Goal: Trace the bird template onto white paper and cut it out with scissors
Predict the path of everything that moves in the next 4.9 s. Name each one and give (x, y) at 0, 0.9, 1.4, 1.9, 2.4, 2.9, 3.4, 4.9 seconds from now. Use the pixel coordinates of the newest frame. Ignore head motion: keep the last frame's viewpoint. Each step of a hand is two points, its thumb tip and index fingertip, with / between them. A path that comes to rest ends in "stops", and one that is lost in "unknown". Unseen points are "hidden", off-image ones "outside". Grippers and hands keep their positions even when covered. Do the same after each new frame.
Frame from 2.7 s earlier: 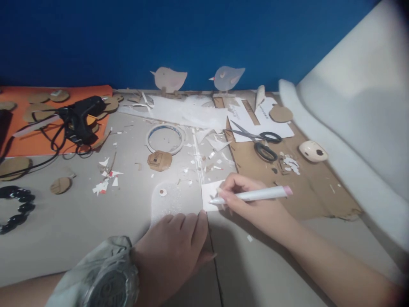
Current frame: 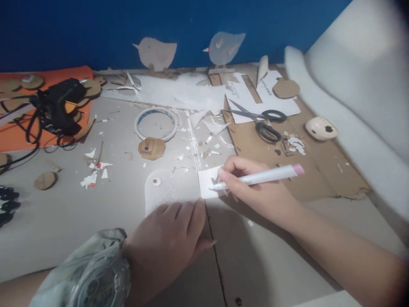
white marker with pink end: (259, 177) (256, 176) (264, 184) (258, 185) (260, 181) (262, 181) (261, 183) (302, 181)
translucent white bird cutout: (168, 194) (168, 194) (168, 194) (168, 194) (168, 194) (168, 194) (168, 194) (178, 203)
left hand: (210, 230)/(201, 205) (210, 231)/(201, 204) (209, 228)/(201, 204) (209, 232)/(201, 203) (207, 230)/(200, 202) (206, 229)/(199, 203) (207, 230)/(198, 204) (218, 254)/(231, 245)
right hand: (221, 176)/(232, 187) (217, 172)/(227, 184) (227, 178)/(236, 188) (223, 181)/(232, 189) (224, 175)/(232, 184) (226, 175)/(237, 186) (224, 180)/(234, 190) (249, 164)/(240, 163)

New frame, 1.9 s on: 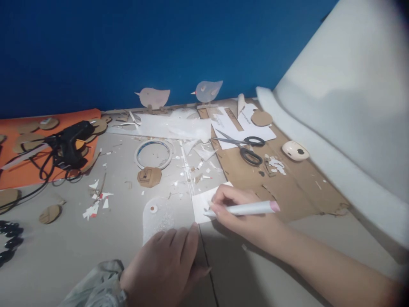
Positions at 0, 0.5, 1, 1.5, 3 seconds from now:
white marker with pink end: (244, 209) (245, 205) (246, 205) (246, 207) (271, 207)
translucent white bird cutout: (163, 221) (163, 221) (163, 221) (163, 221) (173, 231)
left hand: (204, 259)/(196, 228) (202, 257)/(195, 227) (201, 255)/(194, 228) (202, 257)/(193, 229) (211, 282)/(222, 271)
right hand: (214, 205)/(222, 213) (214, 200)/(222, 208) (216, 200)/(226, 210) (215, 204)/(224, 214) (230, 192)/(224, 191)

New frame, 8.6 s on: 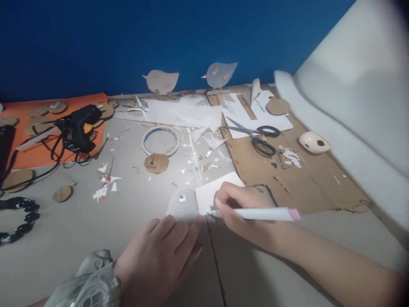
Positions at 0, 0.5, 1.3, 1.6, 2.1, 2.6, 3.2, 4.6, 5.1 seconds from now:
white marker with pink end: (255, 214) (253, 210) (257, 206) (260, 200) (260, 204) (260, 205) (253, 203) (255, 201) (256, 201)
small white paper card: (215, 193) (211, 191) (211, 193) (212, 194) (214, 193) (214, 196) (208, 196) stops
right hand: (222, 204)/(227, 211) (217, 201)/(223, 206) (224, 199)/(229, 207) (222, 195)/(230, 205) (222, 194)/(225, 205) (221, 197)/(228, 205) (218, 200)/(225, 206) stops

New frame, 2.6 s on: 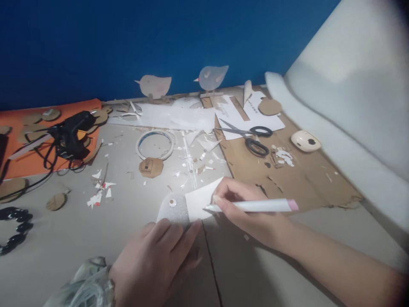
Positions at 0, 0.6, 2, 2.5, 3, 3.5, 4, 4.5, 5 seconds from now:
white marker with pink end: (252, 206) (247, 204) (248, 203) (249, 202) (246, 205) (243, 207) (243, 206) (243, 202) (243, 206)
small white paper card: (206, 199) (201, 200) (199, 200) (197, 200) (205, 200) (203, 200) stops
left hand: (193, 251)/(197, 227) (195, 251)/(199, 224) (195, 250)/(199, 225) (194, 250)/(198, 225) (184, 243)/(195, 225) (186, 245)/(195, 225) (189, 245)/(194, 225) (190, 245)/(196, 223) (190, 248)/(196, 226)

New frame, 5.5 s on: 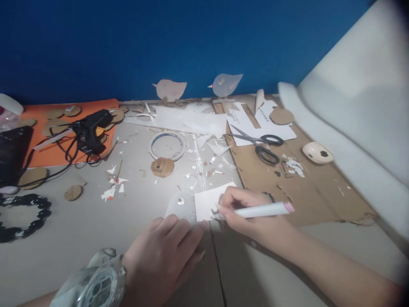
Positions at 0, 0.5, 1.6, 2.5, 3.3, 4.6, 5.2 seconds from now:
white marker with pink end: (254, 211) (257, 210) (267, 201) (256, 209) (257, 211) (258, 209) (261, 213)
right hand: (221, 208)/(231, 215) (226, 208)/(236, 214) (227, 192)/(236, 204) (221, 203)/(230, 210) (221, 209)/(234, 216) (222, 202)/(232, 210) (222, 211)/(235, 218)

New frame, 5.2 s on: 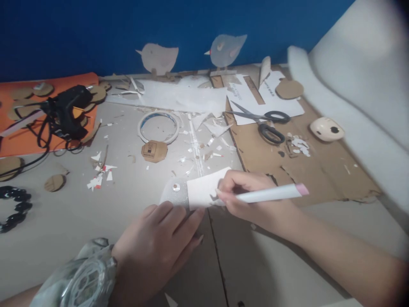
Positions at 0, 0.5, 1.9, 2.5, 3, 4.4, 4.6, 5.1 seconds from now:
right hand: (220, 195)/(234, 201) (221, 191)/(231, 199) (221, 189)/(228, 196) (218, 190)/(224, 195) (218, 190)/(224, 196) (223, 196)/(235, 203) (221, 193)/(233, 200) (220, 185)/(229, 193)

